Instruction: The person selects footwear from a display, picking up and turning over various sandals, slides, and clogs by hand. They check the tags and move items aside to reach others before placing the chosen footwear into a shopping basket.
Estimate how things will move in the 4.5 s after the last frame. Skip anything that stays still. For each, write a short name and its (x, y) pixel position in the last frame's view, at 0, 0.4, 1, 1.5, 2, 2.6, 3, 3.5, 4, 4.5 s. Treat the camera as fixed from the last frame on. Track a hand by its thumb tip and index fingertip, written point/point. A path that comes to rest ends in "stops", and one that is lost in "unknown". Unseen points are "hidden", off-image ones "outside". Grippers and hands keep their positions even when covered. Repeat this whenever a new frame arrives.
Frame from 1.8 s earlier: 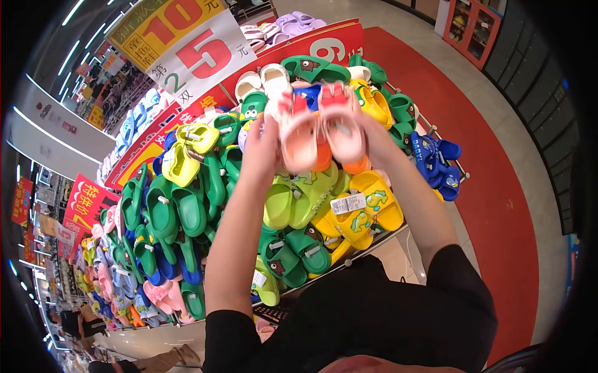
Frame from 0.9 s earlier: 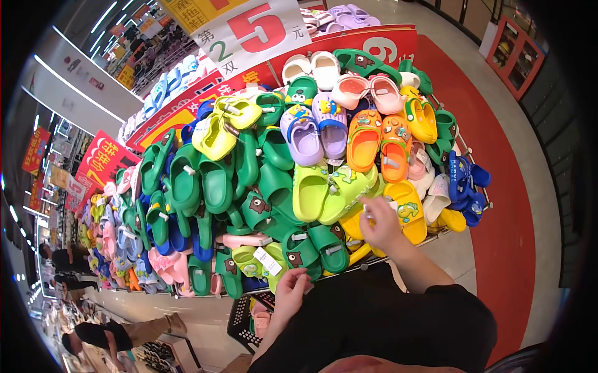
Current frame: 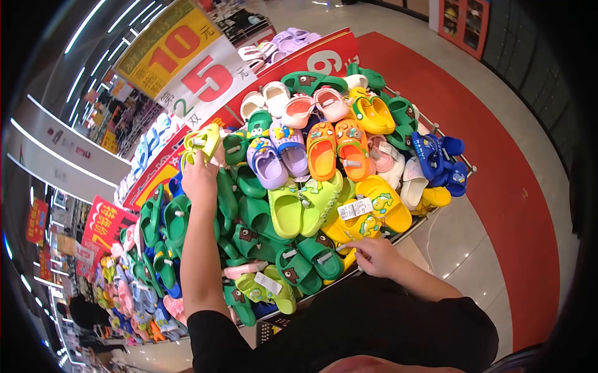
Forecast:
pair of lemon-yellow clogs: (202, 146) (258, 120) (253, 127) stops
pair of peach perforated slides: (291, 350) (291, 350) (291, 350) (291, 350) (291, 350) (291, 350) (291, 350) (279, 352) (257, 363) (236, 329)
black shopping basket with orange handle: (274, 329) (274, 329) (274, 329) (274, 329) (281, 348) (288, 354) stops
left hand: (212, 163)/(203, 153) (277, 167)/(268, 150) (282, 299)/(281, 291) (297, 338)/(298, 337) (331, 371)/outside (310, 355)/(311, 360) (314, 350)/(314, 350) (294, 352)/(293, 351) outside (260, 356)/(246, 352)
right hand: (359, 255)/(351, 248) (352, 256)/(344, 249) (333, 275)/(327, 273) (311, 304)/(304, 303) (313, 305)/(306, 305) (310, 316)/(306, 317) (306, 336)/(305, 335) (306, 336)/(304, 332) (278, 358)/(258, 352) (245, 318)/(237, 306)

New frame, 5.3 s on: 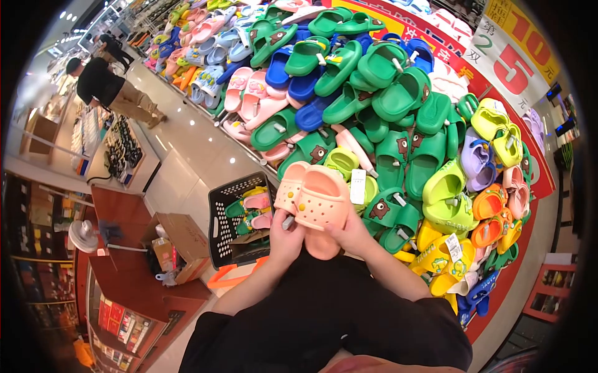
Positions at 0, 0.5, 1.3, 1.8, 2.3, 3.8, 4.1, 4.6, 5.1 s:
pair of peach perforated slides: (314, 201) (296, 215) (318, 198) (299, 204) (246, 192) (245, 17) (244, 22) stops
black shopping basket with orange handle: (245, 221) (245, 221) (245, 221) (237, 219) (212, 187) (185, 149) (192, 158) stops
left hand: (309, 218)/(304, 207) (296, 231)/(290, 221) (262, 244)/(248, 231) (253, 269)/(238, 270) (219, 207)/(208, 215) (189, 139)/(186, 140) (186, 148)/(185, 151) (193, 160)/(193, 164) (205, 160)/(200, 163)
right hand: (327, 225)/(330, 193) (316, 259)/(308, 234) (330, 235)/(319, 207) (312, 236)/(298, 212) (242, 214)/(236, 195) (234, 9)/(236, 11) (220, 35)/(231, 28) (197, 99)/(196, 90) (190, 128)/(189, 124)

